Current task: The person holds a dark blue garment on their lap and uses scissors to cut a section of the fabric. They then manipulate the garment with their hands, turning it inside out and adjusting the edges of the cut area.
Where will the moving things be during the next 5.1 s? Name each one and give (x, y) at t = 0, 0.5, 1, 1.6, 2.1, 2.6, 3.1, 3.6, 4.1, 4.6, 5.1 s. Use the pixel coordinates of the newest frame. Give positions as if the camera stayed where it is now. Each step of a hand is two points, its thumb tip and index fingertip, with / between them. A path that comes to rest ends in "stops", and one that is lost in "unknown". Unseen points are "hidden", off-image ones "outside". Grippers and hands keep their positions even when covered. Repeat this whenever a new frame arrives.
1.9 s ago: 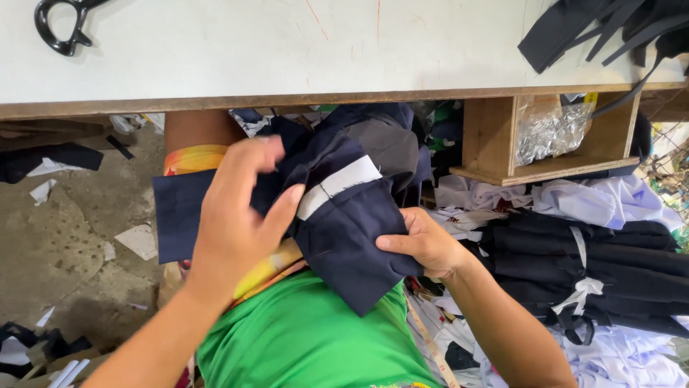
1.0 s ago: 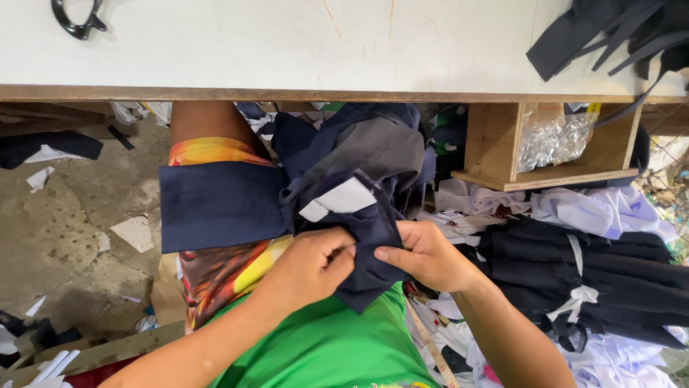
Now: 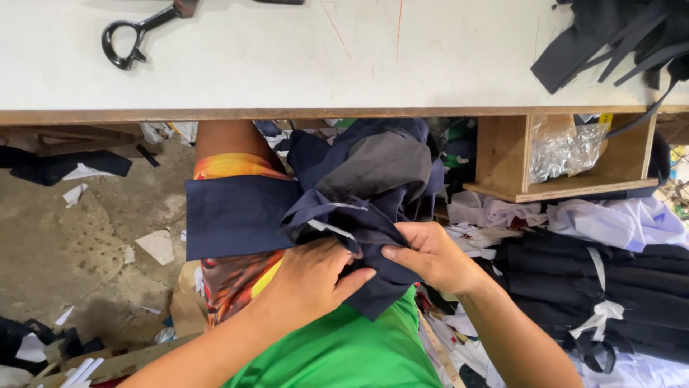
dark blue garment with white strip: (350, 213) (353, 213) (349, 213) (333, 212) (322, 215) (316, 217) (312, 222) (305, 228) (310, 228) (300, 221) (229, 119)
left hand: (371, 277)/(355, 261) (354, 260)/(360, 259) (366, 276)/(364, 277) (359, 258)/(341, 263) (323, 270)/(296, 288) (274, 237)/(239, 179) (293, 262)/(290, 234) (281, 266)/(279, 244) (282, 266)/(281, 243) (271, 259)/(274, 229) (205, 111)/(200, 86)
right hand: (384, 249)/(372, 251) (389, 236)/(387, 253) (375, 229)/(373, 246) (363, 224)/(345, 232) (355, 222)/(366, 223) (340, 241)/(351, 245) (342, 267)/(341, 243) (332, 246)/(329, 248) (334, 239)/(331, 239) (328, 217)/(319, 218) (247, 57)/(254, 56)

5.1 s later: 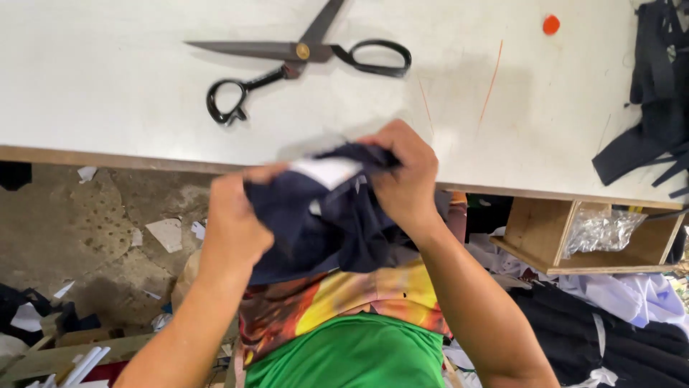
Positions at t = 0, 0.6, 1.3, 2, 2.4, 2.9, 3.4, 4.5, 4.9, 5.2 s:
dark blue garment with white strip: (328, 210) (314, 120) (305, 130) (285, 61) (258, 101) (277, 97) (271, 98) (255, 59) (240, 62) (236, 63)
left hand: (306, 201)/(302, 172) (299, 107)/(300, 75) (268, 131)/(284, 106) (193, 25)/(264, 30) outside (277, 81)/(277, 85) (275, 74)/(265, 84) (229, 13)/(225, 33) (216, 18)/(218, 31) (216, 20)/(215, 31)
right hand: (353, 148)/(359, 149) (334, 96)/(333, 88) (329, 106)/(327, 105) (348, 76)/(350, 72) (332, 93)/(336, 110) (303, 106)/(292, 103) (297, 96)/(294, 92) (293, 82)/(298, 82) (290, 83)/(289, 75) (285, 85)/(285, 74)

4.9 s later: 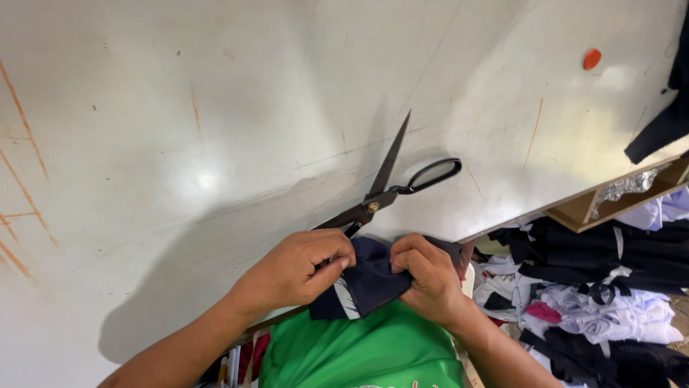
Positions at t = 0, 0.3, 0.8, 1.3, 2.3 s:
left hand: (345, 261)/(350, 269) (338, 250)/(340, 259) (334, 256)/(331, 267) (349, 265)/(352, 278) (356, 265)/(362, 275)
right hand: (394, 262)/(399, 270) (386, 257)/(391, 262) (383, 253)/(391, 259) (380, 260)/(386, 253) (378, 259)/(384, 253)

